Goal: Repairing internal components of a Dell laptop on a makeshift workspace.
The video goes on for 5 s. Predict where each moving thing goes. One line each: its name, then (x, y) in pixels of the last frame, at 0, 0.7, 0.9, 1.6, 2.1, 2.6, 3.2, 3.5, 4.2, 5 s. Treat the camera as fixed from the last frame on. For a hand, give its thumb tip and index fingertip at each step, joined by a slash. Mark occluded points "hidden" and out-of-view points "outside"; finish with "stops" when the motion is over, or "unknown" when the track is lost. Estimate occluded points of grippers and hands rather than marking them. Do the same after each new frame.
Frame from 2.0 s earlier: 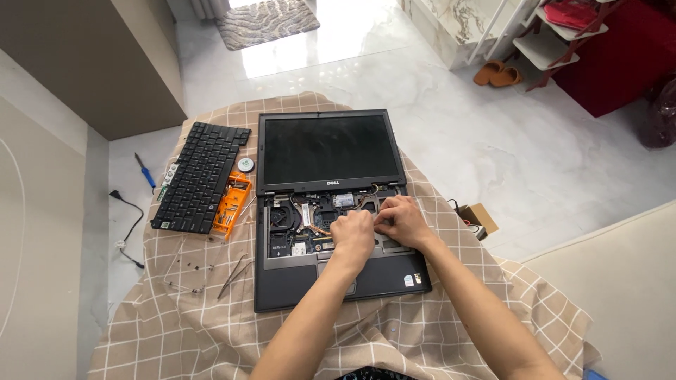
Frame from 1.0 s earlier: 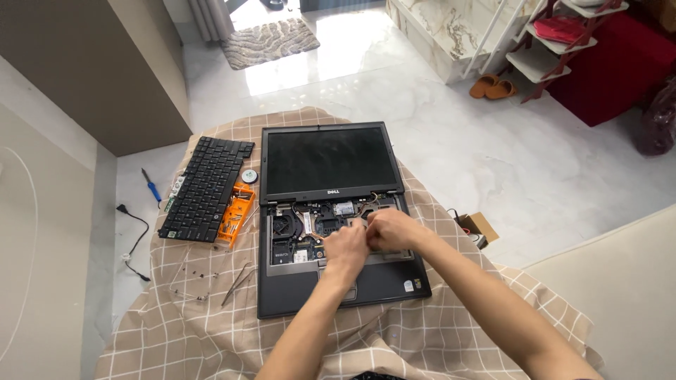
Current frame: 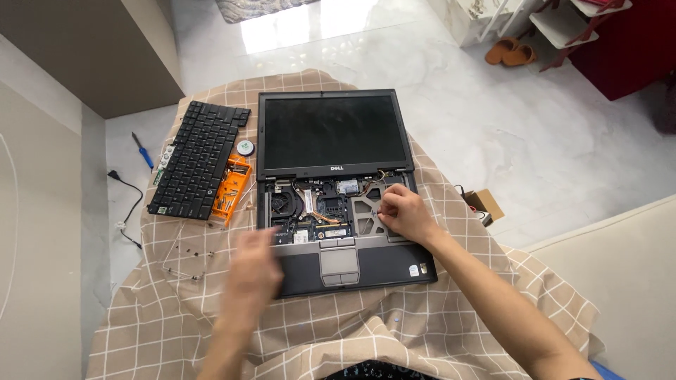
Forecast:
metal tweezers: (295, 234) (361, 218) (366, 219) (359, 218) (340, 212) (244, 237) (236, 240) stops
left hand: (266, 254)/(272, 233) (346, 229)/(345, 228) (349, 228)/(351, 227) (345, 221)/(351, 221) (327, 218)/(333, 214) (240, 244)/(239, 232) (287, 228)/(284, 209) (361, 235)/(374, 211) (378, 215)/(377, 214) (370, 212)/(370, 208)
right hand: (381, 216)/(388, 215) (381, 218)/(385, 215) (382, 218)/(385, 215) (378, 227)/(375, 220) (368, 216)/(373, 217) (372, 207)/(374, 203) (369, 217)/(369, 219) (370, 223)/(370, 222) (383, 191)/(385, 185) (389, 204)/(381, 199)

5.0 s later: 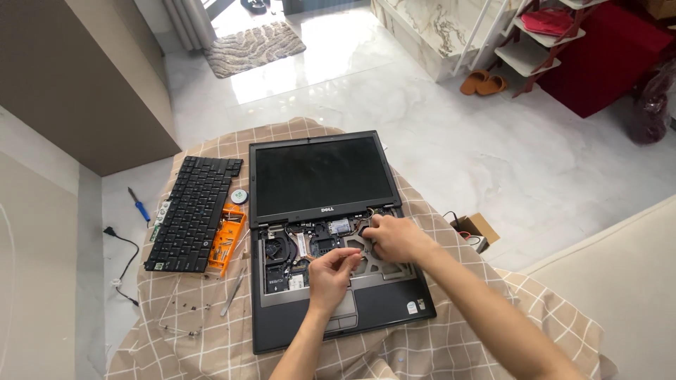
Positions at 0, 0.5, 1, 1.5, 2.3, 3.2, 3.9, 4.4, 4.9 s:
right hand: (380, 243)/(372, 239) (374, 239)/(370, 236) (364, 249)/(364, 242) (377, 262)/(380, 250) (372, 244)/(368, 240) (380, 234)/(380, 239) (374, 219)/(372, 244) (368, 224)/(370, 244) (377, 233)/(372, 248)

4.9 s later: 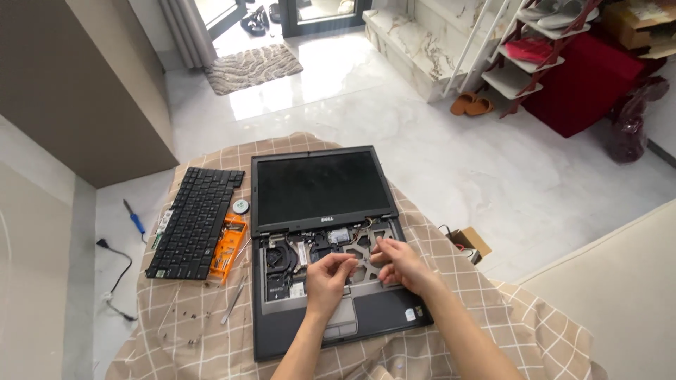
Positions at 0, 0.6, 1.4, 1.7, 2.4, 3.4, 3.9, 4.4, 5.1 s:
thin internal laptop cable: (368, 252) (363, 263) (362, 260) (366, 255) (348, 240) (367, 267) (360, 277) (340, 270) (332, 278)
left hand: (354, 263)/(355, 260) (357, 263)/(357, 259) (356, 267)/(356, 263) (356, 270)/(357, 262) (355, 268)/(342, 248) (362, 268)/(363, 271) (346, 277)/(346, 282) (333, 270)/(335, 268) (327, 272)/(328, 262)
right hand: (377, 240)/(372, 255) (371, 267)/(373, 260) (369, 262)/(375, 255) (375, 258)/(379, 252) (352, 228)/(344, 230) (372, 267)/(369, 266) (363, 280)/(369, 277) (343, 276)/(344, 274) (340, 280)/(338, 280)

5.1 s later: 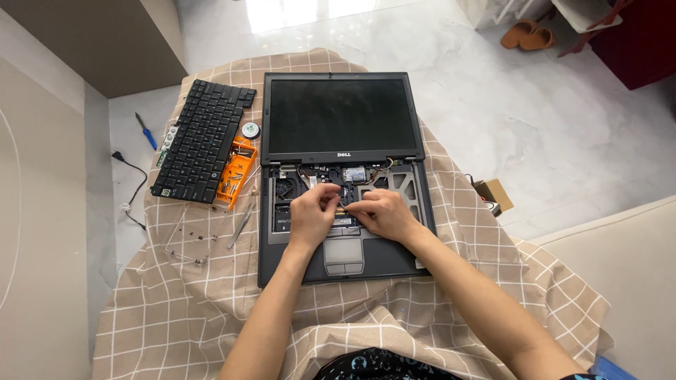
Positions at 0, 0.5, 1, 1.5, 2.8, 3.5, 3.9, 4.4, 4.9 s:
left hand: (339, 200)/(341, 191) (337, 207)/(343, 206) (338, 217)/(346, 214) (371, 240)/(373, 241) (346, 212)/(350, 219) (342, 211)/(344, 203) (342, 209)/(341, 204) (336, 218)/(348, 211) (338, 221)/(351, 209)

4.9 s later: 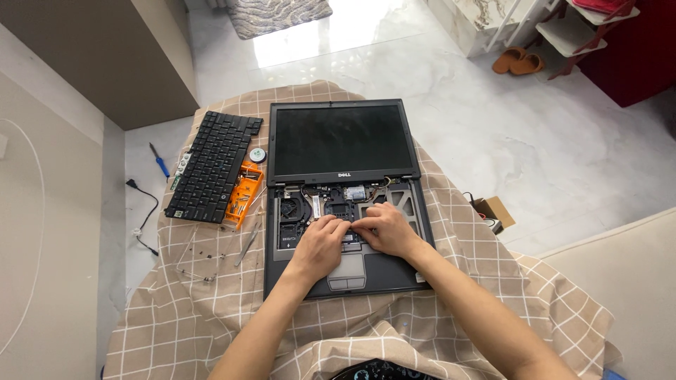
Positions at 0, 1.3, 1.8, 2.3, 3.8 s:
left hand: (339, 236)/(351, 224) (349, 245)/(350, 231) (360, 253)/(352, 230) (362, 256)/(353, 230) (357, 267)/(348, 236)
right hand: (356, 229)/(355, 228) (357, 229)/(361, 227) (362, 242)/(361, 233) (363, 244)/(363, 233) (364, 236)/(363, 234)

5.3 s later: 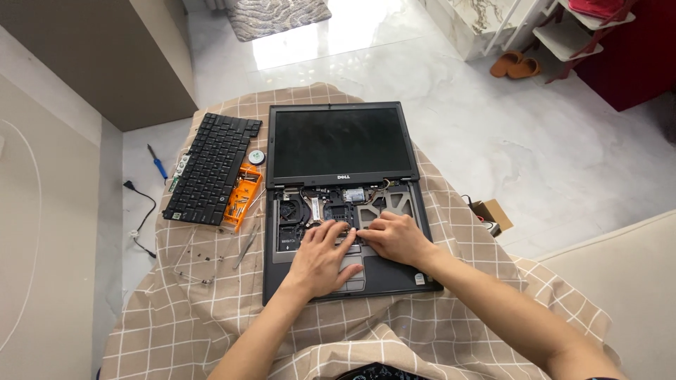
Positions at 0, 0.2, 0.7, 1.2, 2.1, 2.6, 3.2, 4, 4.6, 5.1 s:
left hand: (362, 266)/(354, 233) (362, 265)/(353, 231) (362, 266)/(352, 232) (364, 267)/(350, 231) (364, 264)/(350, 231) (372, 254)/(352, 230) (373, 259)/(351, 230) (381, 210)/(377, 188) stops
right hand: (368, 235)/(361, 234) (366, 233)/(361, 230) (365, 233)/(359, 230) (365, 234)/(359, 232) (360, 227)/(370, 201) (361, 225)/(390, 184) (364, 222)/(383, 186) (373, 221)/(380, 189) stops

